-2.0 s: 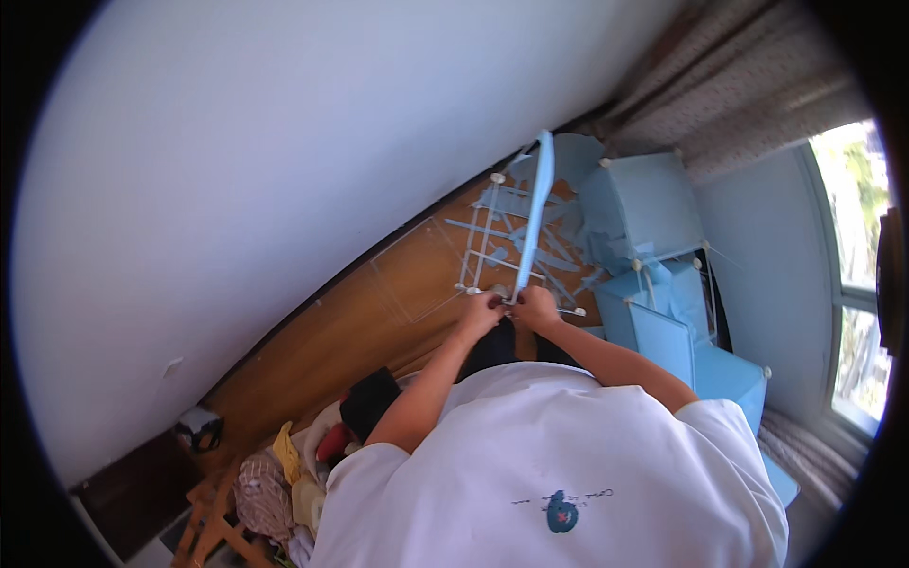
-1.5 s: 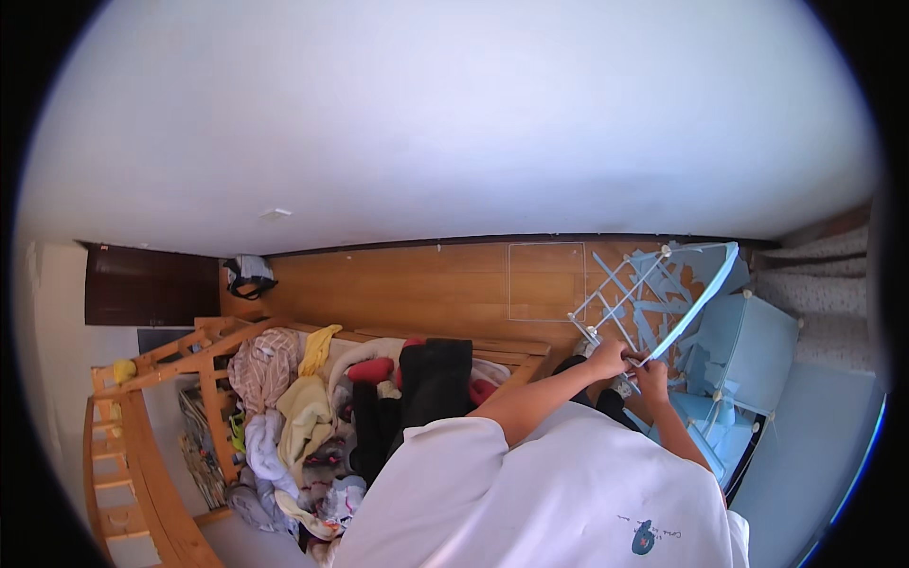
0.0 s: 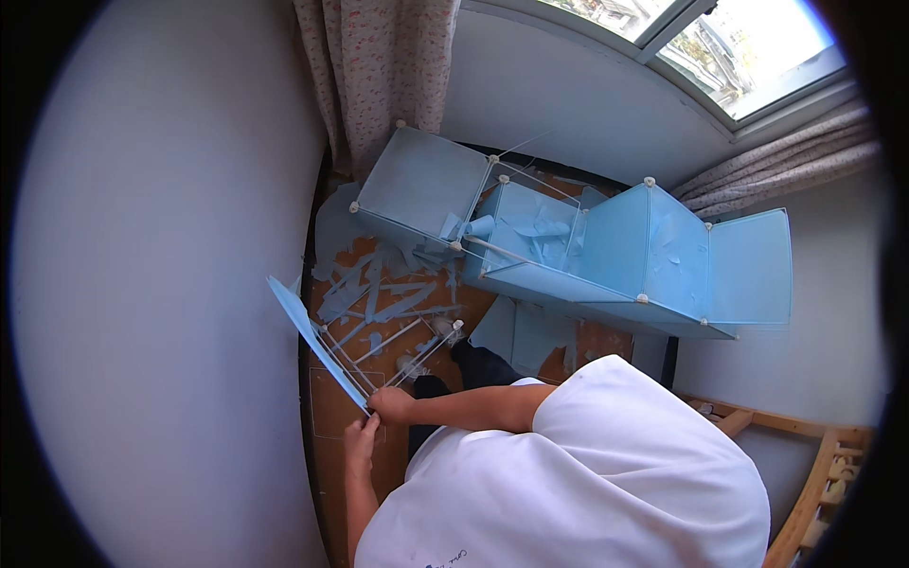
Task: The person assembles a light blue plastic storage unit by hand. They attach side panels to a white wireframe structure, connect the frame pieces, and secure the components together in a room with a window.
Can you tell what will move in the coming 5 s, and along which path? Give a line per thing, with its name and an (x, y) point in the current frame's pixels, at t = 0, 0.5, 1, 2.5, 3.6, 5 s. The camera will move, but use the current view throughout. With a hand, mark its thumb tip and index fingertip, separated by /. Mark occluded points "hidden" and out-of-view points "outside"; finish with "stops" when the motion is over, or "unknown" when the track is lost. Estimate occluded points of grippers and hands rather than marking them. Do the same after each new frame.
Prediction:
white wire frame with round connectors: (369, 361) (370, 349) (373, 344) (377, 347) (375, 348) (384, 348)
light blue plastic panel sheet: (315, 341) (314, 332) (313, 333) (321, 339) (323, 338) (334, 332)
left hand: (373, 414)/(378, 418) (372, 404)/(372, 416) (374, 402)/(373, 411) (384, 412)/(378, 410) (383, 420)/(382, 425) (380, 405)/(380, 393)
right hand: (377, 418)/(377, 412) (378, 414)/(384, 411) (379, 411)/(380, 408) (388, 416)/(381, 417) (394, 370)/(398, 370) (367, 385)/(366, 387)

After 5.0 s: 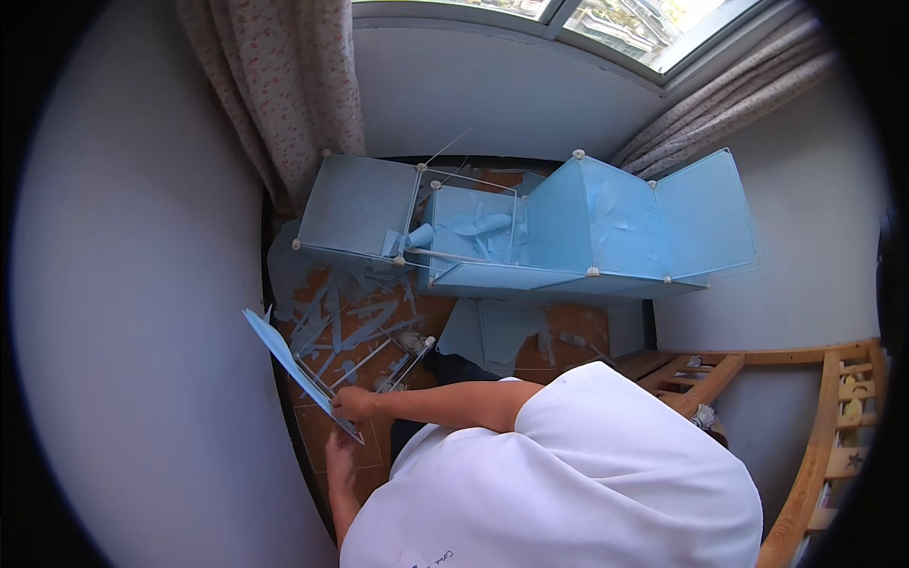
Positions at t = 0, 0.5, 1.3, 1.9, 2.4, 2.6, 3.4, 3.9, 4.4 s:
white wire frame with round connectors: (345, 375) (345, 370) (335, 368) (329, 377) (325, 371) (325, 377) (330, 380) (338, 376) (330, 387)
light blue plastic panel sheet: (295, 369) (293, 371) (294, 358) (297, 370) (291, 367) (296, 368) (314, 358) (332, 358) (314, 378)
left hand: (354, 430)/(352, 418) (324, 412)/(331, 406) (343, 414)/(350, 406) (356, 421)/(356, 411) (355, 424)/(350, 410) (359, 420)/(352, 405) (375, 420)/(379, 420) (381, 436)/(386, 437) (387, 436)/(393, 437)
right hand: (337, 413)/(338, 415) (351, 435)/(346, 432) (360, 424)/(356, 415) (360, 421)/(358, 419) (351, 422)/(351, 416) (357, 420)/(356, 418) (354, 358)/(352, 354) (378, 250)/(380, 247) (322, 324)/(317, 307)

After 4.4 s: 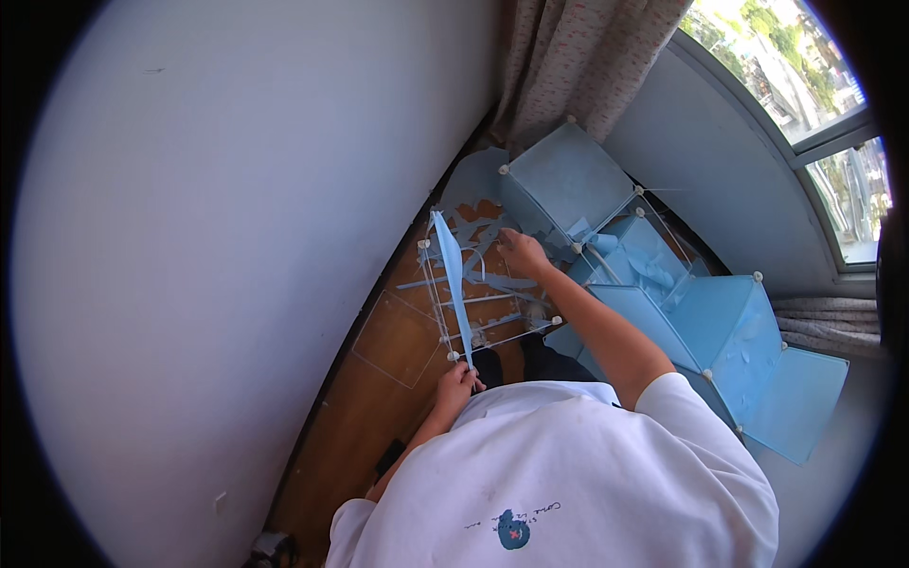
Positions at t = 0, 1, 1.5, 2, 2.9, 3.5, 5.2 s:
light blue plastic panel sheet: (456, 281) (485, 298) (485, 301) (480, 309) (476, 291) (479, 291) (436, 325)
left hand: (473, 372)/(477, 376) (482, 390)/(480, 399) (479, 372)/(481, 384) (472, 379)/(471, 389) (477, 305)/(481, 319) (472, 301)/(471, 310) (438, 277)/(433, 284)
right hand: (500, 246)/(504, 230) (481, 223)/(477, 240) (481, 234)/(480, 254) (478, 243)/(476, 255) (475, 247)/(478, 259) (473, 258)/(471, 267) (520, 277)/(530, 279)

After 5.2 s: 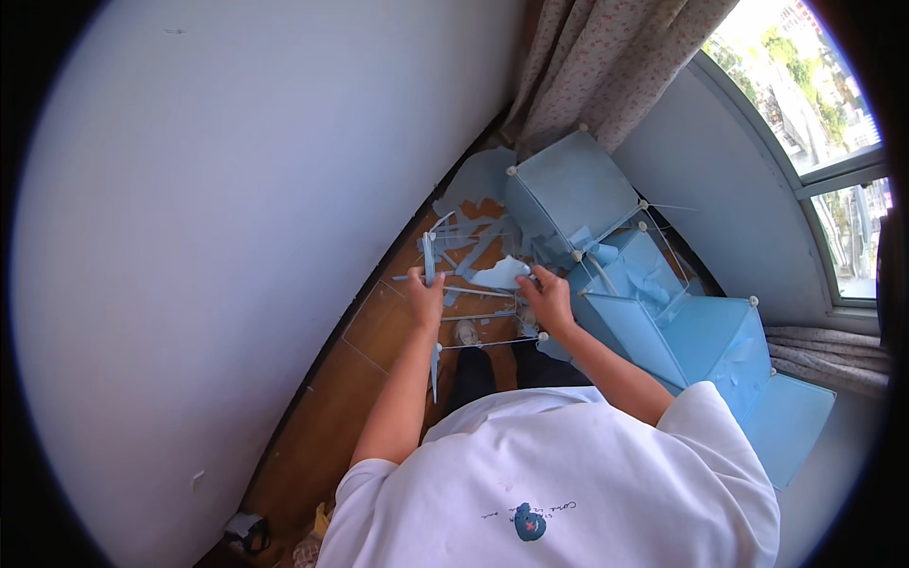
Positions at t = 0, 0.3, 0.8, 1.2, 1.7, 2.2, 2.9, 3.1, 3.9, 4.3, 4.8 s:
white wire frame with round connectors: (457, 302) (460, 300) (468, 298) (467, 300) (469, 299) (469, 308) (472, 297) (471, 300) (460, 292) (454, 285) (439, 292)
light blue plastic panel sheet: (432, 319) (436, 317) (450, 315) (452, 321) (464, 304) (466, 324) (463, 338) (463, 344) (569, 317) (554, 278) hidden
left hand: (438, 271)/(432, 278) (432, 265)/(442, 270) (460, 277)/(465, 282) (465, 281)/(469, 286) (471, 284)/(464, 287) (463, 279)/(468, 281) (485, 256)/(492, 265) (483, 262)/(489, 273) (432, 256)/(444, 270) (434, 274)/(440, 298) (450, 326)/(441, 343)
right hand: (521, 279)/(531, 282) (526, 269)/(540, 264) (462, 264)/(464, 271) (473, 277)/(471, 279) (477, 277)/(477, 279) (480, 272)/(474, 273) (473, 274)/(465, 275) (471, 278)/(465, 277) (609, 271)/(603, 273) (562, 250)/(567, 240) (469, 257)/(470, 252)

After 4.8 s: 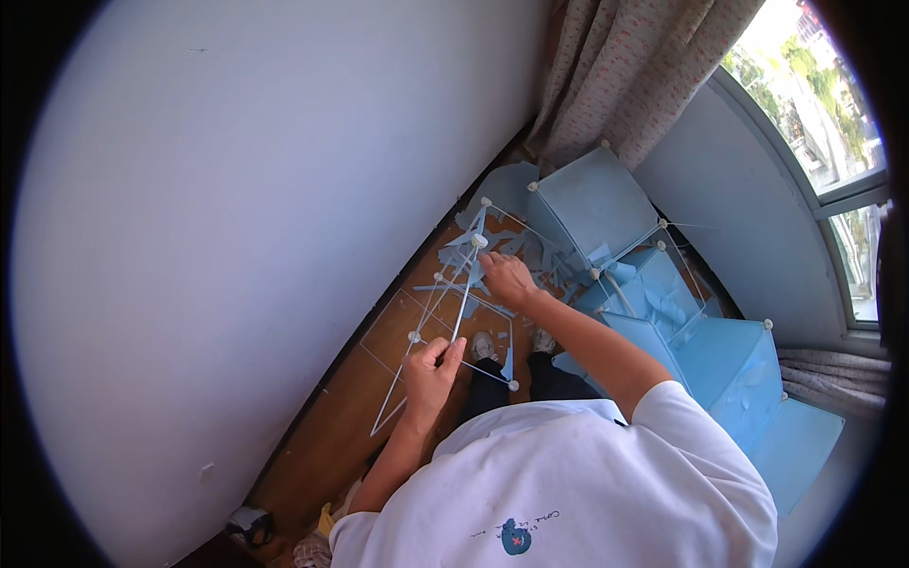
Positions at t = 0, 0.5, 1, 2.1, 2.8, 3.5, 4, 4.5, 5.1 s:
white wire frame with round connectors: (452, 308) (455, 321) (452, 328) (459, 334) (456, 327) (466, 322) (504, 322) (500, 320) (497, 318)
small light blue plastic scrap: (474, 274) (472, 296) (460, 319) (460, 343) (443, 337) (455, 335) (470, 347) (470, 345) (474, 339)
left hand: (461, 341)/(452, 358) (458, 341)/(448, 356) (451, 333)/(441, 349) (455, 356)/(448, 371) (437, 336)/(436, 345) (462, 349)/(453, 363) (477, 352)/(471, 362) (477, 350)/(471, 356) (474, 343)/(467, 349)
right hand: (485, 274)/(487, 268) (486, 297)/(485, 296) (465, 325)/(474, 322) (457, 324)/(469, 341) (452, 322)/(470, 326) (454, 309)/(463, 324) (465, 327)/(485, 345) (468, 328)/(481, 331) (464, 323)/(478, 342)

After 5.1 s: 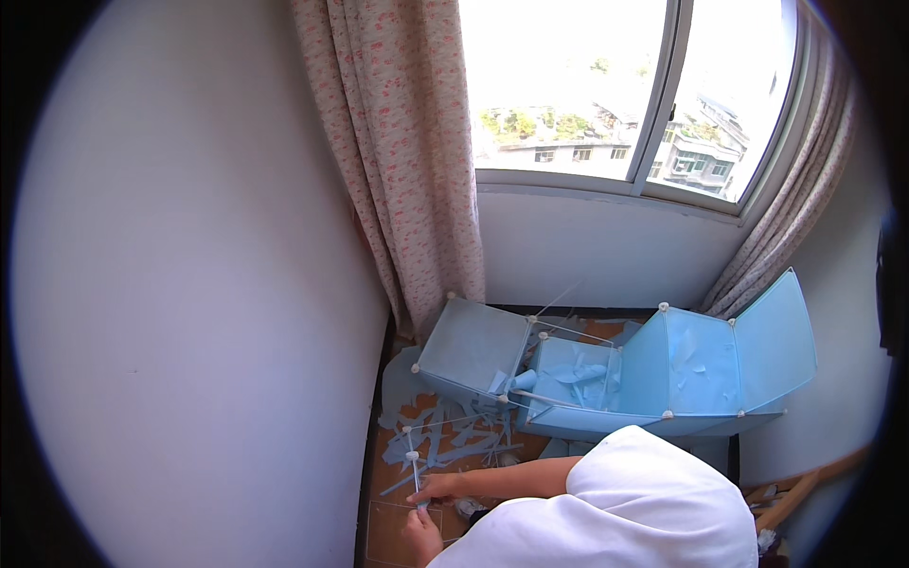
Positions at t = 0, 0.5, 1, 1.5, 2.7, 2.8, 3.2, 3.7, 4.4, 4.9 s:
white wire frame with round connectors: (429, 483) (429, 480) (417, 486) (369, 490) (375, 477) (373, 481) (368, 482) (369, 479) (365, 471) (363, 472)
small light blue plastic scrap: (422, 506) (413, 498) (426, 457) hidden hidden hidden hidden hidden hidden hidden
jagged light blue panel remnant: hidden hidden hidden hidden (357, 455) (354, 459) (352, 463) (380, 463) (368, 450) (380, 460)
left hand: (423, 508)/(423, 515) (420, 509)/(422, 514) (400, 510)/(400, 513) outside (399, 525)/(402, 531) (394, 527)/(400, 536) (396, 533)/(401, 542) stops
right hand: (406, 499)/(427, 506) (409, 506)/(425, 505) (430, 468)/(441, 463) (408, 446)/(414, 454) (373, 493)/(382, 491) (373, 494)/(382, 484) (373, 494)/(348, 463) (379, 487)/(379, 457) (370, 439)/(372, 439) (359, 448)/(375, 450)

